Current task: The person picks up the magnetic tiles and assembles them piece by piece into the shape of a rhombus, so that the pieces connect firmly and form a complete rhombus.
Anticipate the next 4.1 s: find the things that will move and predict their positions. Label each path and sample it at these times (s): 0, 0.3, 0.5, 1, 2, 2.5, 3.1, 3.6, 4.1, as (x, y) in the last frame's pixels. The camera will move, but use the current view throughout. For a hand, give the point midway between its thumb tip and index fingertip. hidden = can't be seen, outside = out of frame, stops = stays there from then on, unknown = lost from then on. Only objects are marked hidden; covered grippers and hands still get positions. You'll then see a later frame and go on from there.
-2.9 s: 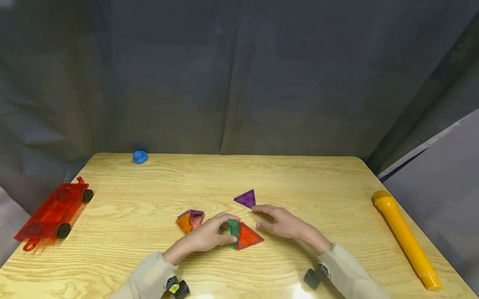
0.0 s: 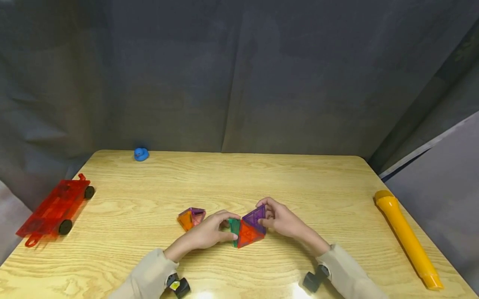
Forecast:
green triangular magnetic tile: (235, 229) (235, 229) (235, 228) (239, 228) (241, 227) (243, 226) (244, 222) (250, 221) (251, 220)
purple triangular magnetic tile: (257, 218) (256, 219) (256, 218) (253, 221) (252, 224) (253, 226) (256, 229) stops
left hand: (246, 223) (247, 223) (247, 222) (251, 222) (252, 223) (248, 217) (244, 211) (215, 196) (202, 214)
right hand: (264, 214) (263, 214) (262, 214) (258, 220) (255, 224) (252, 220) (257, 225) (262, 229) (257, 227)

